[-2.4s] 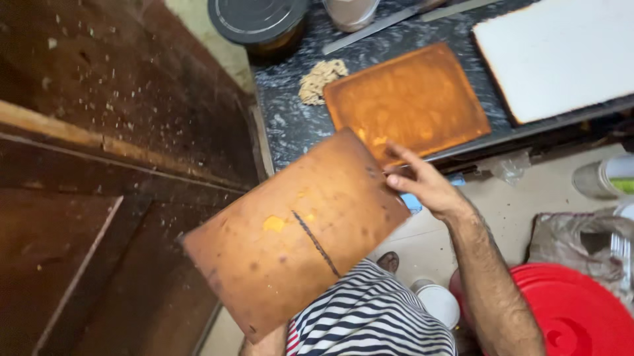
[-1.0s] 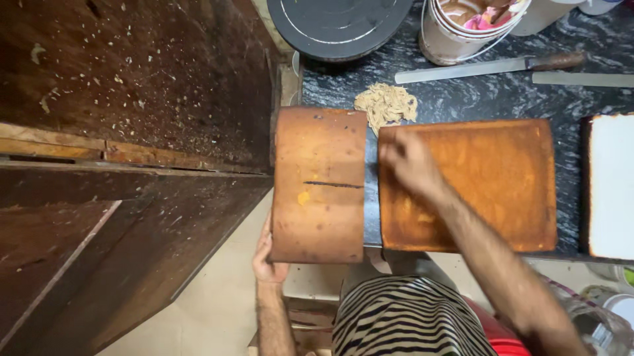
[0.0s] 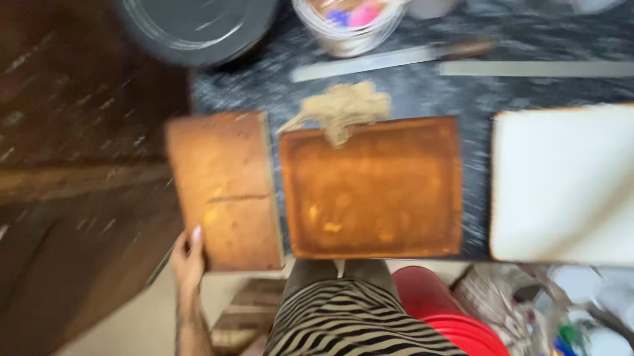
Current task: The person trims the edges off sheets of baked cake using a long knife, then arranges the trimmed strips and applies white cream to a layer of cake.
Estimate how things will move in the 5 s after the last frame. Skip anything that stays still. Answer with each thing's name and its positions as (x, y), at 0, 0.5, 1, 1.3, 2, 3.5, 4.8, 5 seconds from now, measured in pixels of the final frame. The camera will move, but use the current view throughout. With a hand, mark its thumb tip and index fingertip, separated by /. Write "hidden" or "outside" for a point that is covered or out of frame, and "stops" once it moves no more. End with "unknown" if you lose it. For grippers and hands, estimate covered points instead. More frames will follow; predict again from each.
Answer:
light brown cake slab with a dark streak: (226, 191) (230, 187) (222, 212) (239, 203) (241, 189) (233, 193) (236, 197) (236, 197)
long knife with red handle: (540, 68) (540, 68) (412, 175) (356, 222) (296, 238) (288, 226) (289, 229) (288, 223)
left hand: (199, 231)/(194, 228) (207, 211)/(172, 205) (295, 256)/(256, 223) (275, 295)/(259, 243) (254, 273)/(203, 232) (275, 187)/(267, 162) stops

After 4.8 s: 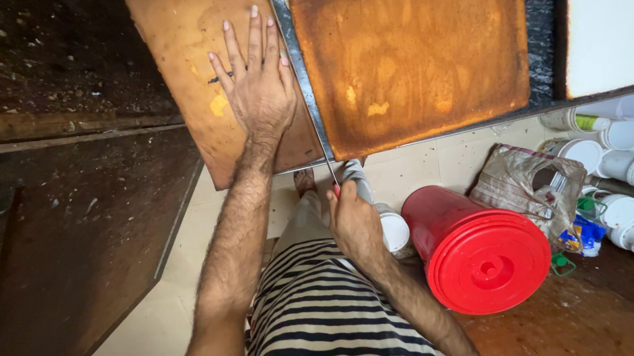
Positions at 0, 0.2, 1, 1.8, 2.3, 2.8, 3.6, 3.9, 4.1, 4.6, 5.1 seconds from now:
long knife with red handle: (310, 114) (308, 107) (303, 101) (303, 99) (306, 110) (304, 109) (307, 113) (305, 121) (300, 104) (303, 107) (309, 133)
right hand: (328, 193)/(343, 194) (327, 189)/(342, 189) (323, 182)/(338, 182) (319, 178)/(334, 179) (320, 182)/(335, 181) (318, 182)/(333, 183) (318, 185)/(333, 186) (317, 190)/(334, 191) (313, 179)/(329, 181) (317, 185)/(332, 185) (322, 198)/(336, 199)

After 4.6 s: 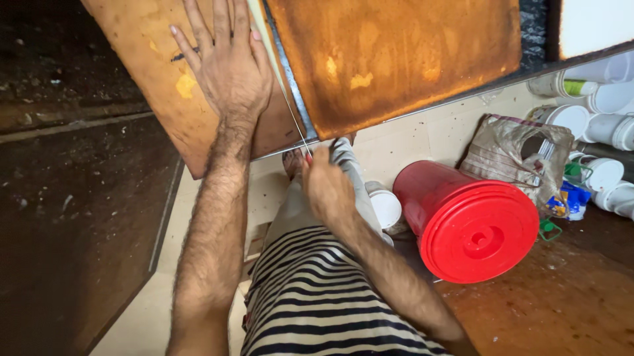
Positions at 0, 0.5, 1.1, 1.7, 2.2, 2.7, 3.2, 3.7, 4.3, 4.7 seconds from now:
light brown cake slab with a dark streak: (195, 59) (191, 59) (189, 50) (183, 38) (186, 44) (188, 46) (194, 47) (194, 50) (195, 58) (189, 50)
long knife with red handle: (280, 84) (292, 110) (284, 103) outside outside outside (274, 9) (294, 55) (285, 50) (283, 55)
left hand: (254, 36)/outside (253, 34)/outside (254, 31)/outside (245, 4)/outside outside outside outside outside (262, 62)/(245, 19) (263, 65)/(244, 21)
right hand: (304, 166)/(320, 165) (310, 179)/(326, 179) (307, 175)/(322, 177) (311, 161)/(324, 161) (305, 164)/(323, 163) (309, 163)/(326, 162) (305, 150)/(322, 147) (306, 163)/(325, 162) (295, 150)/(314, 147) (298, 159)/(316, 158)

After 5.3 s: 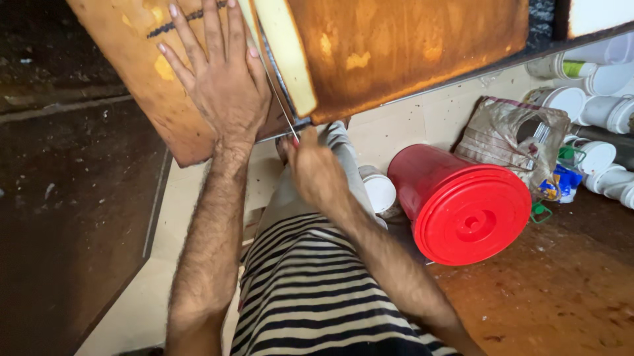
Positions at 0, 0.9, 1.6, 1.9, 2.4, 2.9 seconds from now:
light brown cake slab with a dark streak: (173, 42) (174, 22) outside outside outside outside
long knife with red handle: (266, 67) (284, 100) (339, 131) outside outside outside
long pale cake strip: (252, 35) (252, 35) (252, 35) (252, 35) outside outside
left hand: (250, 49)/(229, 1) (253, 45)/outside (266, 33)/outside (270, 47)/outside (265, 51)/outside (263, 41)/outside
right hand: (289, 146)/(309, 148) (303, 173)/(319, 172) (337, 171)/(351, 168) (433, 83)/(458, 76) (317, 102)/(342, 78) outside

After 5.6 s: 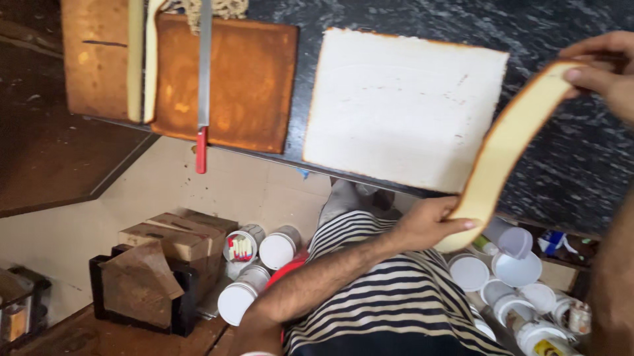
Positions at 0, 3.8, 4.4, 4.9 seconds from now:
long pale cake strip: (503, 143) (479, 136) (501, 129) (498, 136)
left hand: (471, 225)/(473, 209) (449, 201)/(454, 212) (461, 211)/(452, 178) (475, 214)/(482, 136)
right hand: (574, 70)/(573, 55) (488, 91)/(498, 82) (497, 165)/(506, 149) (493, 202)/(499, 185)

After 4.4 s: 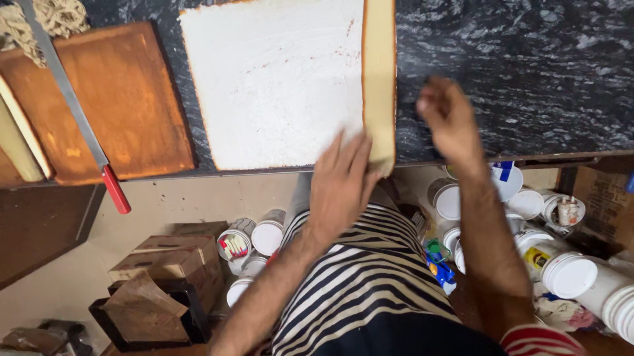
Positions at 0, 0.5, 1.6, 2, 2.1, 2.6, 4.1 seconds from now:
long pale cake strip: (20, 119) (20, 119) (20, 119) (20, 119) (20, 119) (20, 119) (86, 144)
long pale cake strip: (379, 79) (391, 84) (390, 86) (368, 84) (364, 78) (258, 157) (258, 157)
left hand: (380, 172)/(364, 136) (404, 165)/(395, 75) (373, 215)/(349, 148) (251, 198)/(219, 186) (220, 196)/(192, 187) (62, 170)/(60, 168) outside/(15, 89)
right hand: (420, 104)/(430, 80) (425, 145)/(431, 124) (379, 182)/(402, 136) (363, 157)/(387, 108) (369, 144)/(390, 100) (173, 142)/(171, 119) (153, 151)/(172, 110)

